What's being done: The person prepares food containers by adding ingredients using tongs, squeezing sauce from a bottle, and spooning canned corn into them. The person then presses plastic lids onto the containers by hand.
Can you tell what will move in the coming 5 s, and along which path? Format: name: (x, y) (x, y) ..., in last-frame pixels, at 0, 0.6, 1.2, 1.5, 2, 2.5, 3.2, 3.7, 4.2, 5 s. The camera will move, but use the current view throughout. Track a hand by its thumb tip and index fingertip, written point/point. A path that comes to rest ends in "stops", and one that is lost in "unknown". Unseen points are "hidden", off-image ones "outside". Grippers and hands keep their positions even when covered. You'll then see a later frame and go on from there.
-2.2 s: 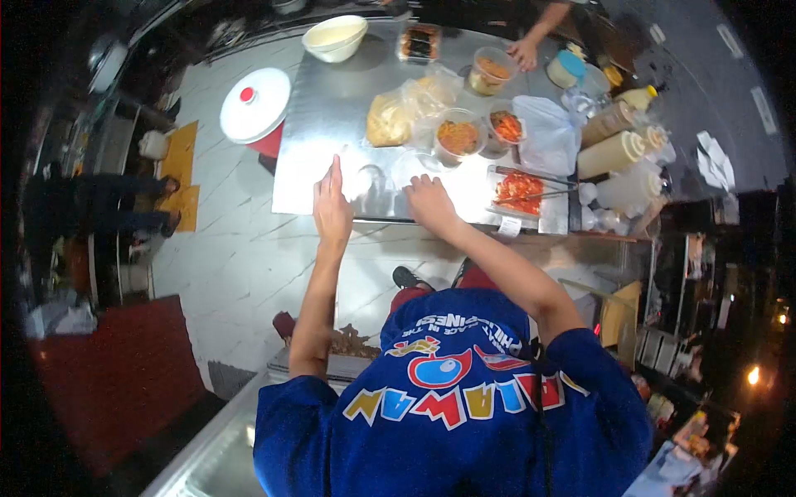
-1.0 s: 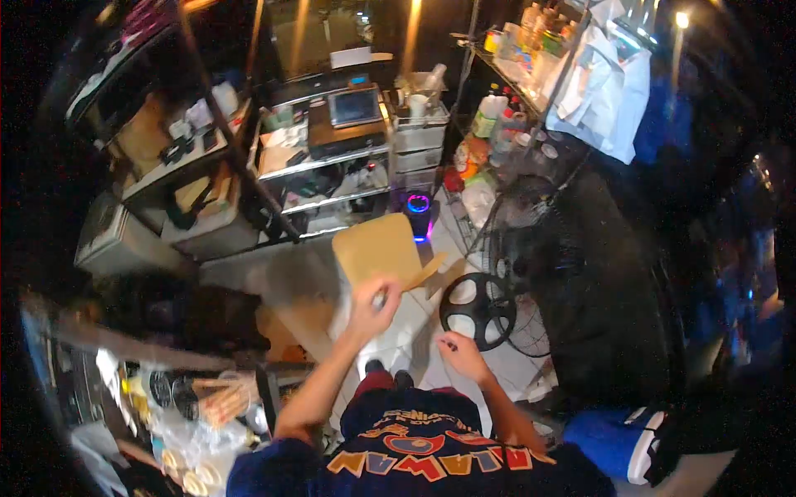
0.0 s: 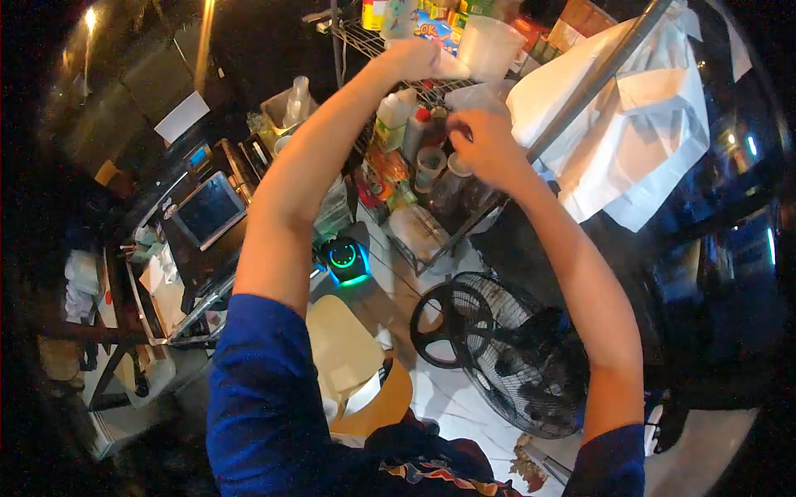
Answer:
clear rectangular plastic lid: (445, 63) (447, 69) (452, 56) hidden hidden hidden (451, 63) (613, 410) outside outside
left hand: (436, 71)/(428, 65) (431, 71)/(430, 66) (433, 60)/(427, 52) (442, 71)/(429, 49) (440, 64)/(429, 47) (444, 71)/(433, 49) (429, 42)/(422, 35) (456, 75)/(455, 61) (611, 419)/(619, 398) outside
right hand: (455, 132)/(452, 127) (474, 85)/(470, 78) (457, 63)/(453, 69) (448, 71)/(448, 69) (453, 64)/(447, 69) (452, 65)/(447, 66) (474, 69)/(464, 70) (581, 358)/(585, 337) outside outside

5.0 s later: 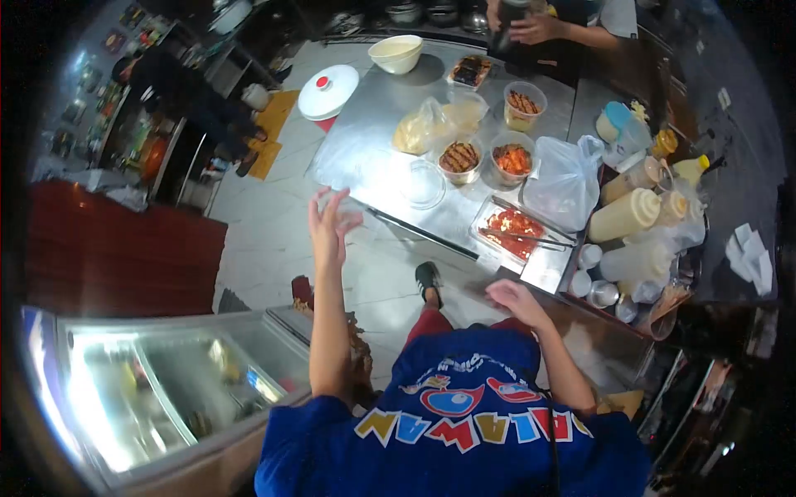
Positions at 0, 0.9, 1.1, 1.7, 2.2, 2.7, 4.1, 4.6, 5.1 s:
clear rectangular plastic lid: (338, 189) (391, 104) stops
clear round plastic lid: (423, 186) (423, 186) (423, 186) (423, 186) (421, 190) (399, 178) (425, 125) (415, 177) (418, 150)
left hand: (335, 197)/(330, 189) (381, 120)/(386, 107) (379, 116)/(383, 105) (450, 220)/(452, 216) (430, 199)/(402, 168) (429, 202)/(386, 153) (423, 123)/(418, 106) (393, 159)/(395, 149) (429, 168)/(409, 125)
right hand: (495, 292)/(490, 291) (481, 353)/(479, 356) (483, 353)/(483, 356) (517, 311)/(516, 307) (519, 286)/(516, 279) (496, 254)/(488, 254) (459, 188)/(456, 198) (466, 162)/(462, 172) (445, 194)/(440, 203)

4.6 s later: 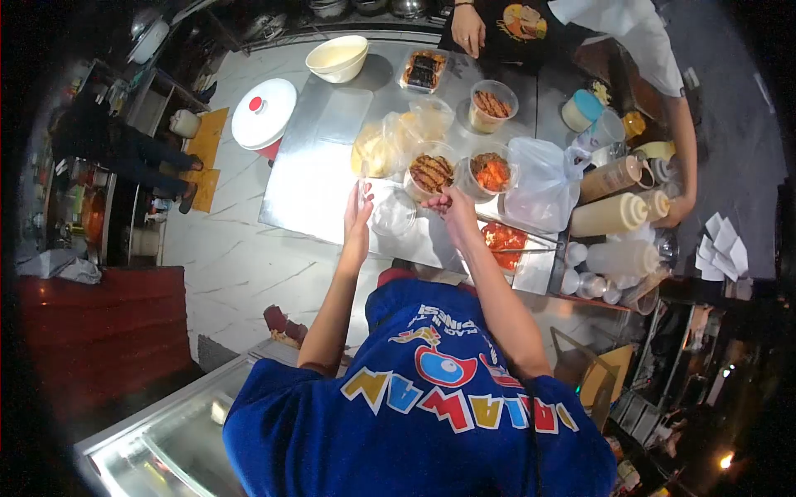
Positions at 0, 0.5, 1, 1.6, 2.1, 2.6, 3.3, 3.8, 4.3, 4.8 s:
clear round plastic lid: (388, 209) (391, 182) (419, 168) (396, 167) (396, 167) (395, 183) (360, 170) (306, 172) (412, 181) (440, 218)
left hand: (367, 200)/(362, 182) (412, 207)/(381, 159) (432, 189)/(411, 140) (410, 186)/(389, 150) (413, 185)/(390, 149) (413, 200)/(388, 161) (365, 186)/(324, 153) (323, 205)/(273, 143) (421, 219)/(389, 146) (440, 258)/(430, 175)
right hand: (446, 187)/(444, 199) (429, 227)/(424, 236) (447, 260)/(440, 262) (440, 258)/(435, 256) (460, 264)/(459, 262) (523, 271)/(518, 256) (396, 250)/(391, 246) (384, 257)/(379, 253) (421, 268)/(415, 261) (443, 233)/(451, 222)

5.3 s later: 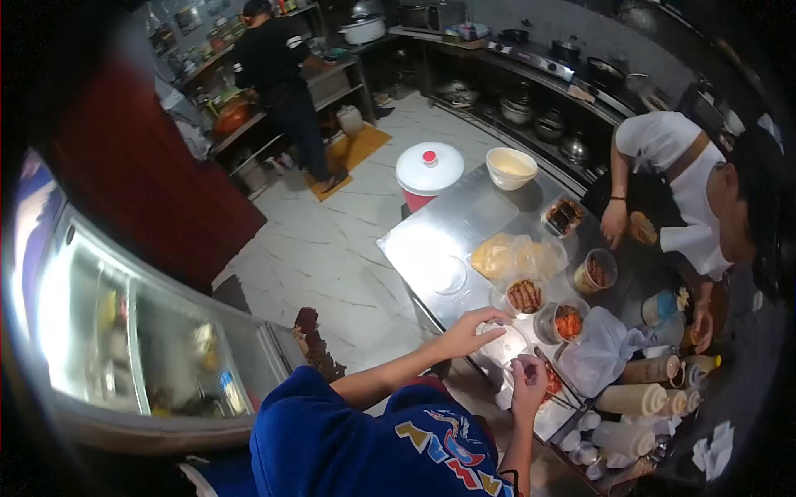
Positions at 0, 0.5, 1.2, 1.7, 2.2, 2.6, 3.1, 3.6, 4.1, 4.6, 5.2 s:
clear round plastic lid: (501, 344) (452, 369) (413, 383) (424, 386) (411, 385) (414, 383) (423, 381) (424, 376) (409, 383) (414, 370) (412, 359)
translucent white squeeze bottle: (624, 437) (624, 437) (624, 437) (624, 437) (625, 439) (619, 453) (622, 451) (627, 434) stops
left hand: (501, 333)/(507, 324) (438, 365)/(442, 362) (408, 374)/(414, 367) (421, 379)/(426, 375) (409, 381)/(414, 376) (409, 377)/(415, 372) (419, 374)/(424, 369) (418, 370)/(424, 366) (405, 376)/(411, 371) (408, 370)/(415, 369) (399, 349)/(409, 344)
right hand: (517, 362)/(519, 357) (475, 429)/(483, 411) (474, 456)/(474, 459) (640, 444)/(654, 455) (637, 446)/(654, 440) (626, 479)/(646, 462) (628, 476)/(647, 458) (654, 404)/(672, 403) (493, 428)/(495, 422) (475, 447)/(473, 449) (402, 372)/(414, 346)

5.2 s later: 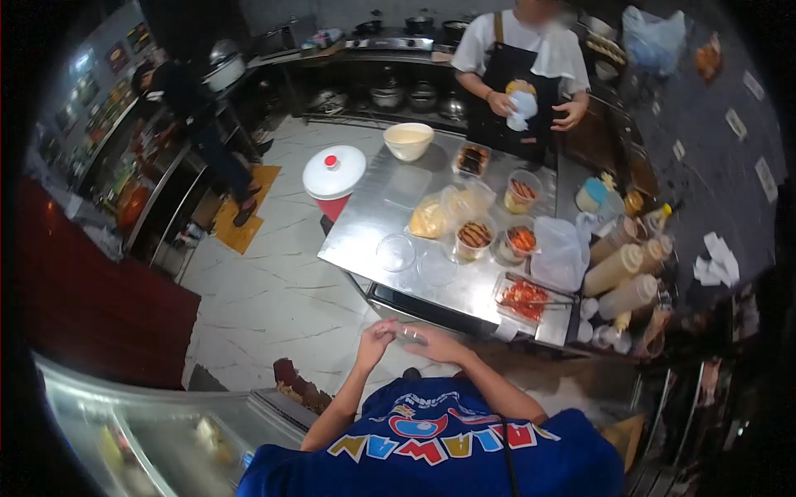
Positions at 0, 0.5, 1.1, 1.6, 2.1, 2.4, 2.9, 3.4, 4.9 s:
clear round plastic lid: (409, 335) (448, 340) (499, 360) (548, 357) (540, 364) (541, 363) (537, 354) (499, 351) hidden
crumpled white plastic bag: (521, 109) (521, 109) (521, 109) (559, 238) (624, 348) (625, 344) (617, 337) (522, 347) (604, 273)
small pale yellow squeeze bottle: (623, 319) (623, 319) (623, 319) (623, 319) (623, 319) (627, 310) (676, 295) (639, 206) (598, 144)
left hand: (393, 334)/(399, 325) (436, 341)/(438, 341) (453, 224)/(475, 219) (479, 215)/(484, 210) (532, 350)/(532, 339) (531, 350)/(529, 339) (523, 343)/(522, 333) (474, 344)/(474, 331) (517, 286)/(522, 284)
right hand: (409, 351)/(405, 323) (463, 334)/(463, 333) (524, 363)/(518, 365) (568, 360)/(562, 361) (599, 349)/(595, 349) (617, 319)/(633, 307) (676, 311)/(687, 299) (655, 216)/(656, 189) (651, 290)/(654, 287)

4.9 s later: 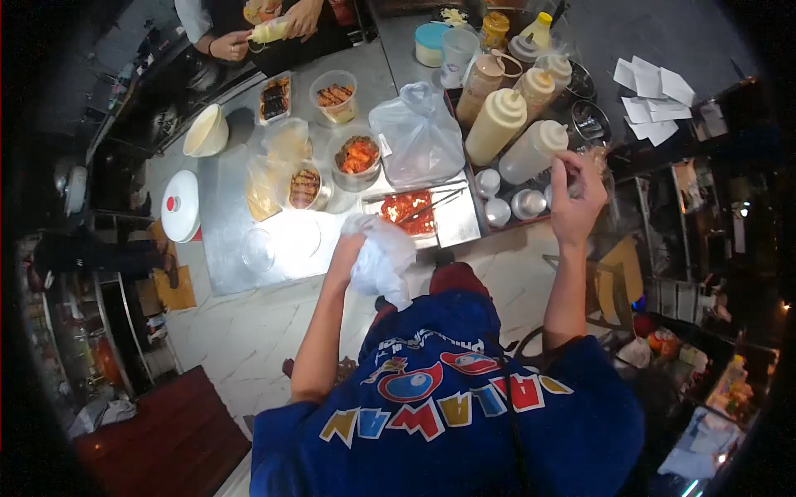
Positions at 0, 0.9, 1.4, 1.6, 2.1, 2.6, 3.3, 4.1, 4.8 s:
crumpled white plastic bag: (382, 257) (450, 147) (410, 216) (338, 294) (300, 331) (314, 334) (312, 327) stops
large mayonnaise squeeze bottle: (495, 125) (469, 103) (452, 169) (475, 194) (424, 165) (393, 161) (382, 158) (411, 151) (405, 178)
left hand: (363, 232)/(374, 219) (474, 119)/(456, 84) (436, 179)/(417, 126) (351, 250)/(369, 229) (302, 305)/(321, 312) (318, 308)/(331, 310) (315, 306)/(326, 309) stops
right hand: (550, 161)/(555, 153) (529, 65)/(521, 58) (467, 200)/(448, 151) (468, 214)/(463, 168) (374, 171)/(389, 139) (334, 171)/(345, 134) (328, 165)/(331, 133) (355, 154)/(361, 119) (350, 179)/(357, 141)

